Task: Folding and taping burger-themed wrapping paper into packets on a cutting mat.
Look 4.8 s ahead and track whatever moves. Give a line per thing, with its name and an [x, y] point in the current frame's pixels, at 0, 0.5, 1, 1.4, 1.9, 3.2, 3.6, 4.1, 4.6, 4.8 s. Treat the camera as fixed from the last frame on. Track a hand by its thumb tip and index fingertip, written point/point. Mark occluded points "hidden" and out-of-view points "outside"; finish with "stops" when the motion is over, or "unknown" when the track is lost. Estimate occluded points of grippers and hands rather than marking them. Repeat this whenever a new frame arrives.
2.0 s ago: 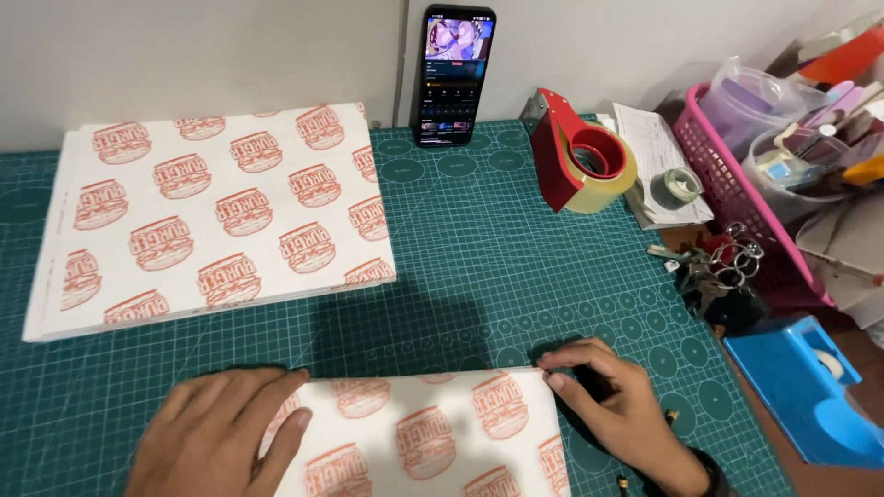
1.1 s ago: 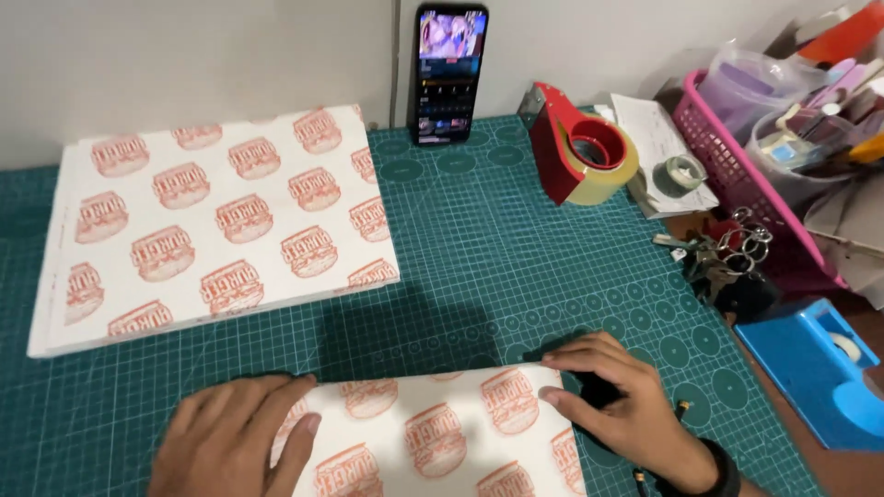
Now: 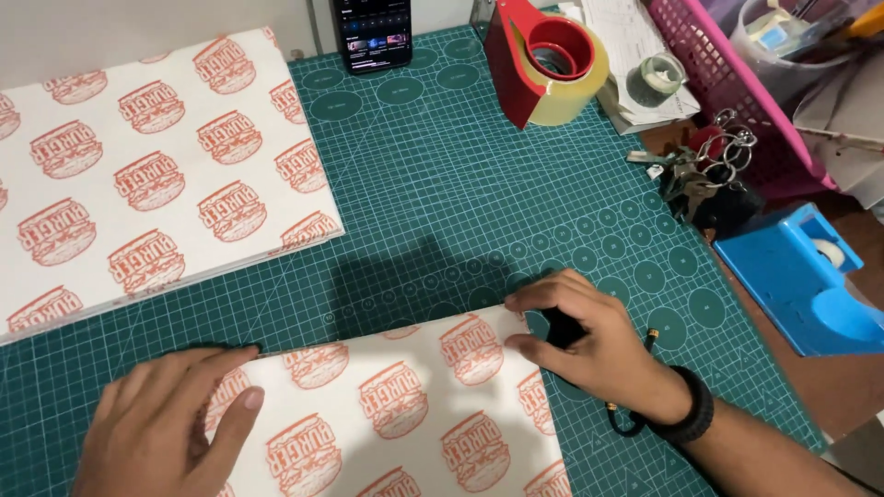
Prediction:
stack of burger-print wrapping paper: [366, 420] [366, 420] [366, 420] [343, 386] [339, 395] [339, 394] [344, 398] [347, 392] stops
left hand: [252, 401]/[253, 353] [446, 431]/[440, 378] [461, 368]/[458, 312] [460, 362]/[454, 314] [443, 355]/[437, 358] [439, 350]/[451, 365] [451, 357]/[447, 354] [455, 348]/[454, 354] [462, 350]/[452, 357] [448, 348]/[452, 358]
right hand: [508, 344]/[509, 313] [509, 346]/[509, 314] [511, 345]/[508, 313] [512, 350]/[515, 319] [533, 334]/[544, 307] [531, 334]/[538, 295] [523, 354]/[538, 336] [514, 357]/[526, 325] [520, 351]/[537, 326] [530, 331]/[542, 299]

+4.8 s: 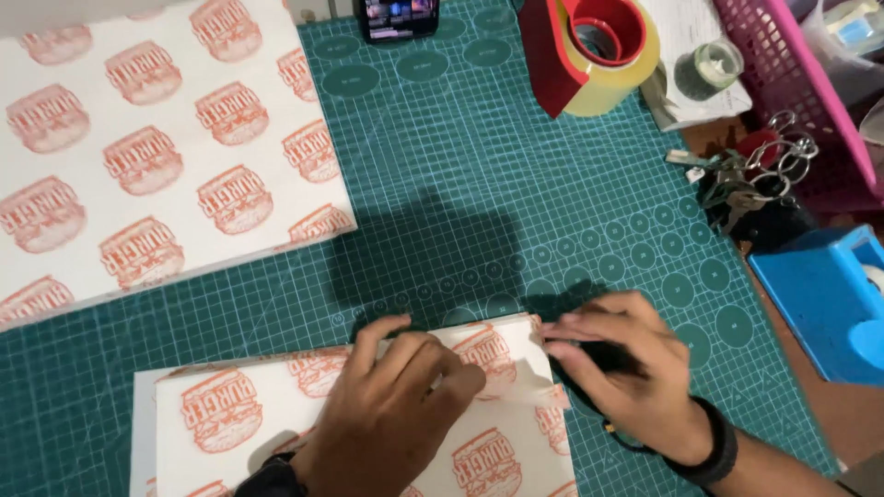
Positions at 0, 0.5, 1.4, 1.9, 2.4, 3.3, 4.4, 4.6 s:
left hand: [465, 372]/[469, 384] [445, 374]/[459, 389] [469, 376]/[496, 379] [445, 375]/[457, 396] [450, 378]/[465, 381] [450, 374]/[460, 396] [463, 383]/[471, 388] [471, 383]/[483, 391]
right hand: [550, 351]/[567, 320] [572, 368]/[585, 344] [535, 350]/[544, 316] [531, 357]/[540, 333] [528, 359]/[546, 325] [533, 352]/[546, 330] [537, 388]/[560, 374] [556, 350]/[571, 331]

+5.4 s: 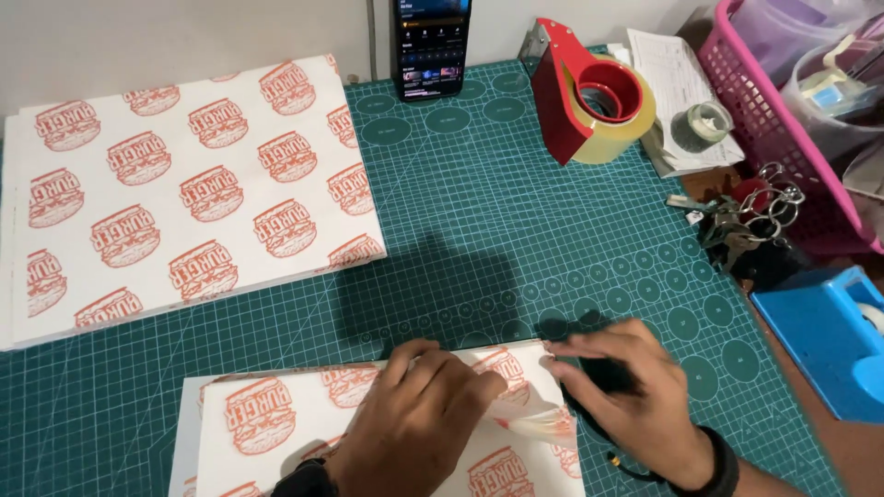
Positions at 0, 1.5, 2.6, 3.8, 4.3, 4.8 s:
left hand: [469, 392]/[495, 382] [475, 386]/[480, 402] [477, 392]/[496, 391] [484, 384]/[490, 396] [485, 389]/[489, 401] [475, 387]/[477, 411]
right hand: [551, 374]/[573, 342] [547, 371]/[554, 347] [559, 385]/[579, 350] [556, 403]/[583, 392] [542, 383]/[563, 358] [539, 386]/[559, 350]

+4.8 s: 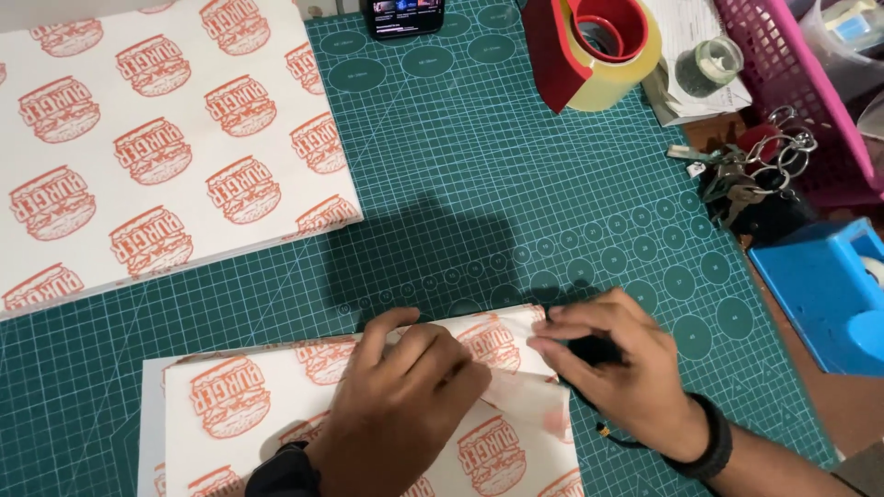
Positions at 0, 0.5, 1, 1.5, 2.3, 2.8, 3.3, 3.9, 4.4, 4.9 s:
left hand: [464, 361]/[467, 385] [481, 362]/[490, 372] [468, 360]/[479, 372] [460, 357]/[471, 367] [460, 364]/[484, 372] [468, 358]/[466, 380] stops
right hand: [532, 354]/[554, 317] [536, 351]/[557, 306] [563, 355]/[584, 322] [553, 362]/[577, 319] [561, 343]/[580, 303] [576, 358]/[597, 340] [563, 367]/[582, 351] [541, 337]/[550, 313] [545, 342]/[540, 325] [559, 338]/[571, 310]

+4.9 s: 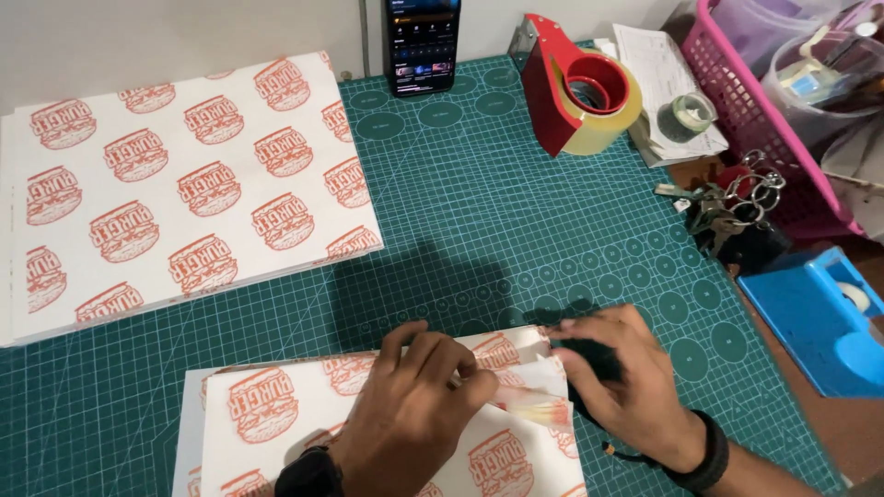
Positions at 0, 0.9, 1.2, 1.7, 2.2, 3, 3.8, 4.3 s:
left hand: [466, 376]/[479, 385] [469, 372]/[488, 365] [468, 369]/[478, 386] stops
right hand: [559, 355]/[569, 328] [543, 352]/[554, 328] [544, 357]/[548, 343] [563, 366]/[568, 349] [555, 362]/[553, 350] [569, 376]/[583, 368] [548, 360]/[563, 328] [563, 376]/[581, 363]

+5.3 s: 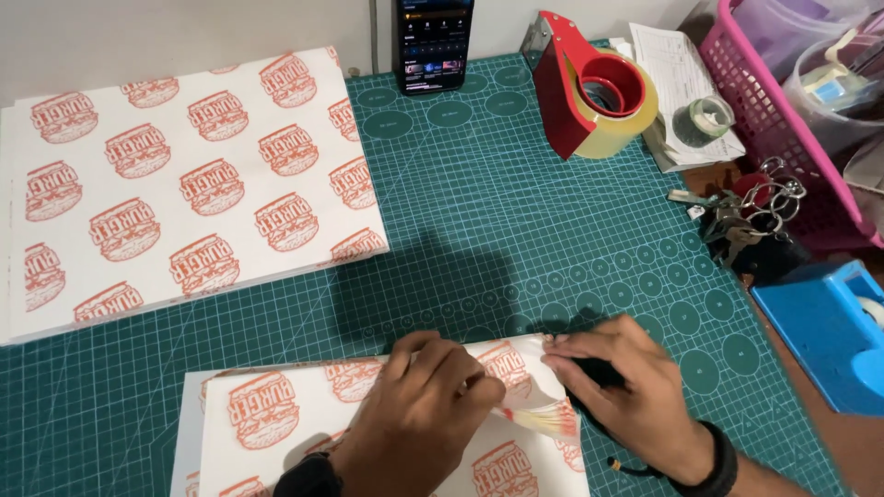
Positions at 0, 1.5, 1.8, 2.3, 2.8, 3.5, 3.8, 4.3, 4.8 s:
left hand: [475, 382]/[482, 400] [481, 381]/[492, 386] [473, 379]/[495, 378] [476, 379]/[489, 394] [480, 387]/[494, 394] [478, 384]/[495, 391] [480, 383]/[494, 399] [482, 382]/[489, 390] [470, 382]/[478, 404]
right hand: [548, 369]/[561, 343] [562, 384]/[582, 364] [551, 367]/[562, 331] [570, 406]/[590, 394] [550, 379]/[557, 353] [550, 375]/[562, 355] [566, 371]/[577, 338] [572, 396]/[586, 375] [547, 365]/[556, 334]

